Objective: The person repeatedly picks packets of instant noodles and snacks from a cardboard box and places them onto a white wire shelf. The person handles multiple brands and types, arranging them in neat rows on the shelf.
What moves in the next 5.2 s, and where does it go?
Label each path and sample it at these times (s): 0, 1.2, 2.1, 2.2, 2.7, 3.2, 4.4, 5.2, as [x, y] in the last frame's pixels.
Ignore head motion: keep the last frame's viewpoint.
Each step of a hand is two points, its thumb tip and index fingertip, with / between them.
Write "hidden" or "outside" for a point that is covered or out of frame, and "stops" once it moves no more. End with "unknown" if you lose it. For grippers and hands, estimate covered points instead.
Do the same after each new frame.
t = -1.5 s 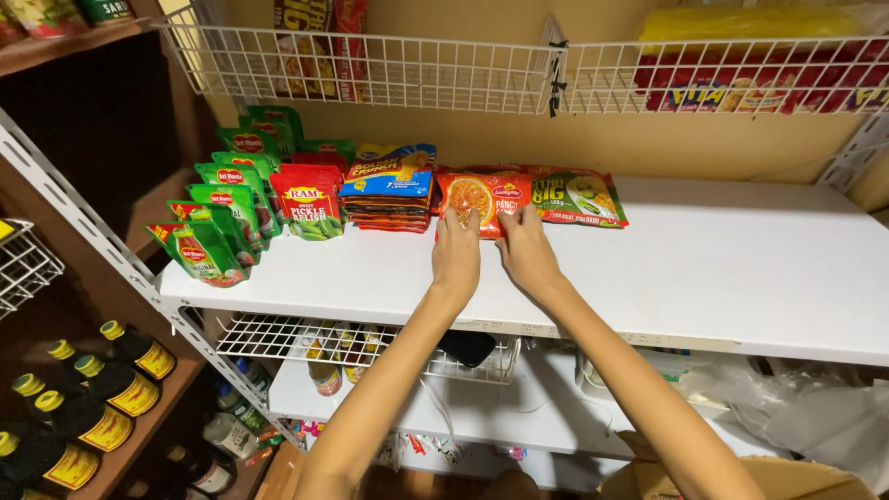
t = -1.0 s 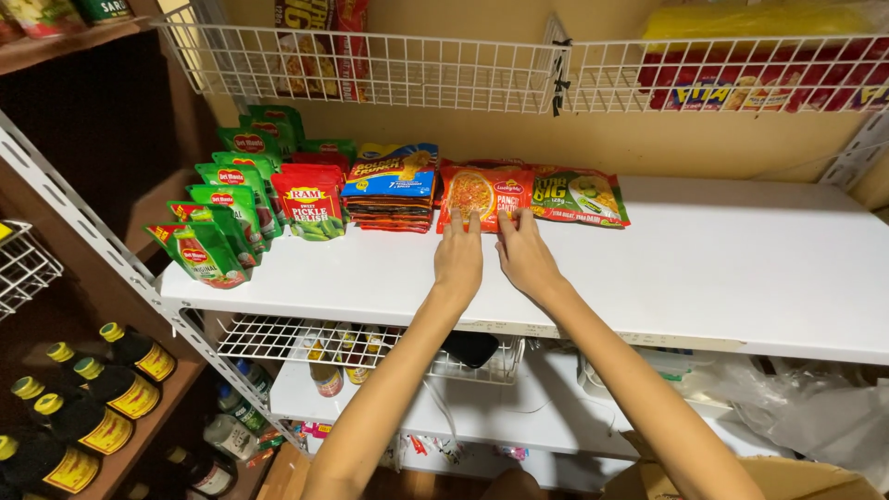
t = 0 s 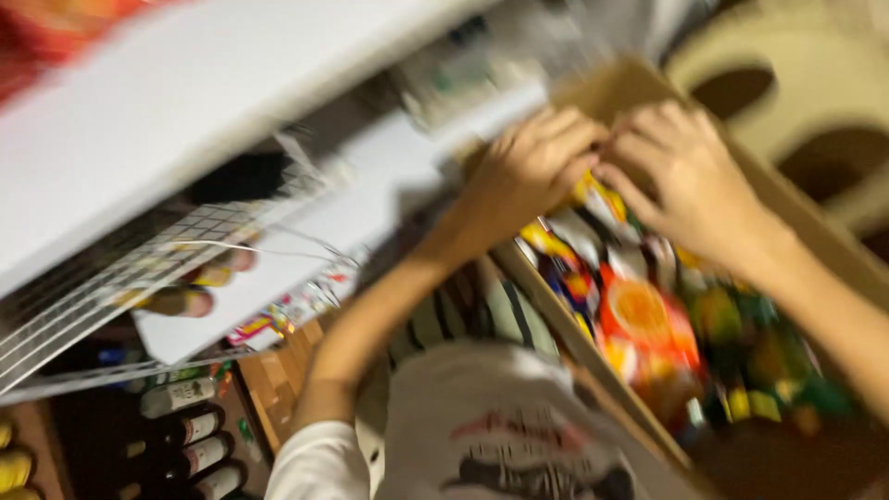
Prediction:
orange Pancit Canton noodle packet: [645, 322] [665, 276] [650, 223] [633, 231] [636, 245] [673, 275] [637, 245] outside
left hand: [592, 158]/[593, 139] [616, 248]/[640, 236] [619, 193]/[596, 184] [607, 182]/[584, 184] [599, 213]/[596, 151] [649, 280]/[663, 234] [585, 198]/[574, 206] [246, 50]/[210, 8]
right hand: [604, 173]/[608, 149] [703, 313]/[684, 262] [674, 241]/[647, 219] [657, 255]/[637, 235] [656, 263]/[679, 206] [726, 249]/[753, 199] [718, 233]/[691, 223] outside

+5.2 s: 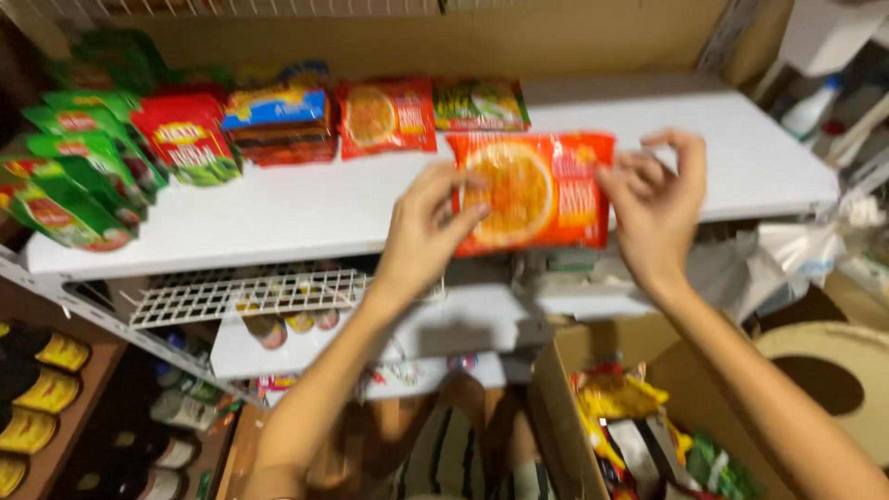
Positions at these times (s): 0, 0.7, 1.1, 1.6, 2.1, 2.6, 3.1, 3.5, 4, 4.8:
orange Pancit Canton noodle packet: [531, 190] [490, 126] [488, 123] [485, 117] [485, 120] stops
orange Pancit Canton noodle packet: outside outside outside outside outside outside outside outside outside [787, 473]
left hand: [487, 212]/[482, 187] [461, 138]/[464, 123] [463, 147]/[470, 130] [461, 161]/[477, 127] [460, 161]/[476, 130] [536, 160]/[542, 144] [769, 363]/[760, 350] outside outside [780, 462]/[760, 448]
right hand: [610, 170]/[630, 154] [510, 145]/[530, 106] [506, 147]/[526, 113] [497, 163]/[501, 135] [498, 167]/[502, 136] [551, 171]/[555, 152] [772, 377]/[783, 363] outside outside outside/[801, 494]

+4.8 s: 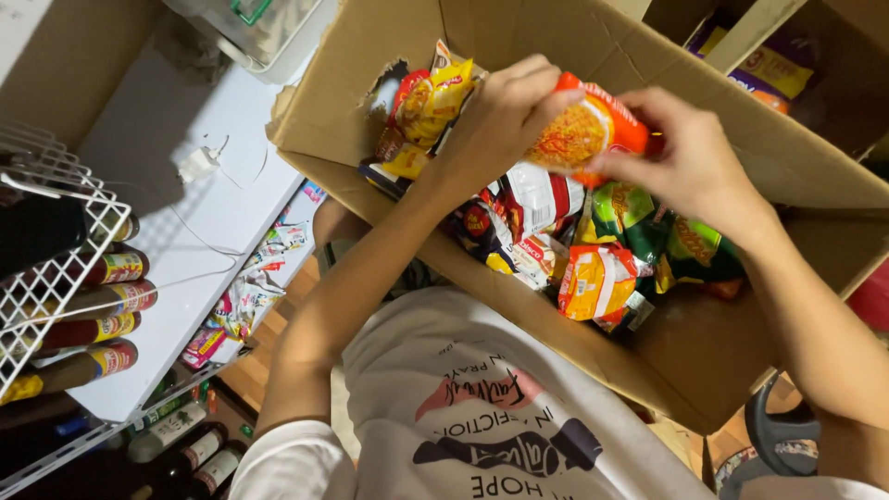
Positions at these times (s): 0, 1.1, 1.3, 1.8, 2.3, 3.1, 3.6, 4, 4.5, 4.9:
orange Pancit Canton noodle packet: [583, 132] [551, 169] [510, 200] [367, 195] [13, 238] outside outside outside outside outside
left hand: [576, 106]/[554, 103] [491, 205]/[464, 94] [460, 229]/[437, 128] [346, 237]/[305, 165] [81, 290]/outside outside outside outside outside outside
right hand: [594, 172]/[609, 113] [617, 202]/[651, 62] [592, 232]/[599, 92] [499, 173]/[471, 98] [245, 135]/[154, 44] outside outside outside outside outside

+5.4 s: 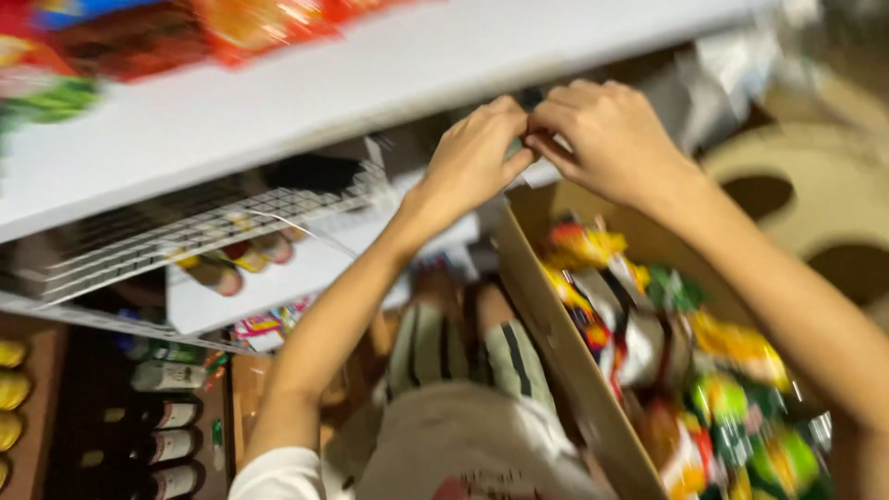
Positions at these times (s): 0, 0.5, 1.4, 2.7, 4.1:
orange Pancit Canton noodle packet: [681, 451] [681, 451] [718, 320] [698, 259] [459, 120]
left hand: [527, 153]/[521, 138] [664, 346]/[660, 335] [682, 302]/[641, 318] [709, 255]/[701, 241] [368, 93]/[380, 114]
right hand: [537, 150]/[548, 135] [693, 351]/[695, 343] [732, 375]/[740, 357] [674, 287]/[721, 225] [532, 58]/[521, 96]

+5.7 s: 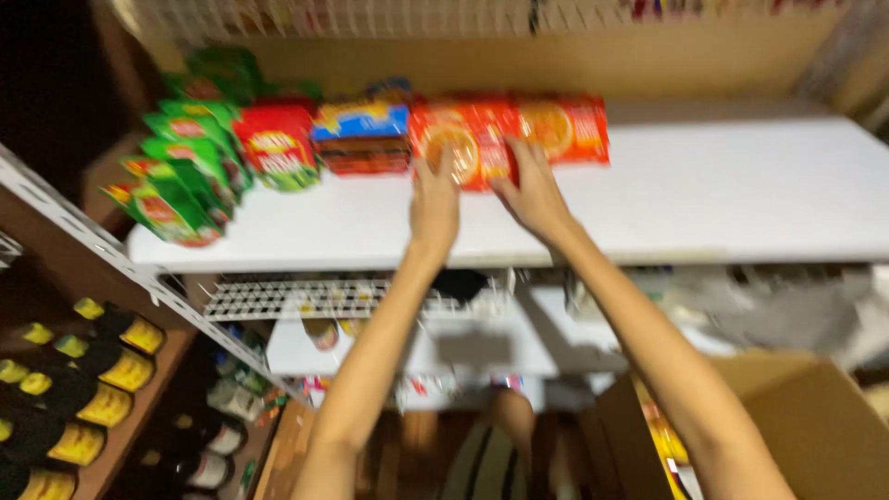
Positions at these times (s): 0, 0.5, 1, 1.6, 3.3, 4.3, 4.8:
yellow noodle packet: hidden [690, 416] [690, 416] [690, 416] hidden [696, 421] outside
left hand: [450, 189]/[445, 142] [667, 321]/[677, 305] outside outside unknown
right hand: [496, 181]/[511, 138] [694, 351]/[708, 341] outside outside outside outside outside

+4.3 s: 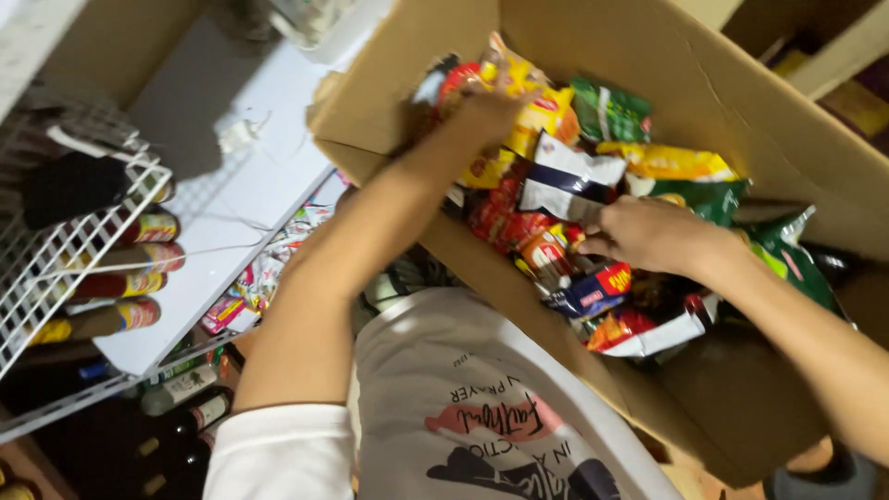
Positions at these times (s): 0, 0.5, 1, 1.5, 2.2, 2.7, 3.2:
yellow noodle packet: [500, 94] [626, 159] [577, 199] [531, 279] hidden hidden hidden
left hand: [508, 115]/[539, 84] [626, 160]/[640, 86] [548, 190]/[544, 169] outside outside outside outside
right hand: [583, 252]/[599, 245] [641, 107]/[581, 137] [588, 179]/[589, 152] outside outside outside outside

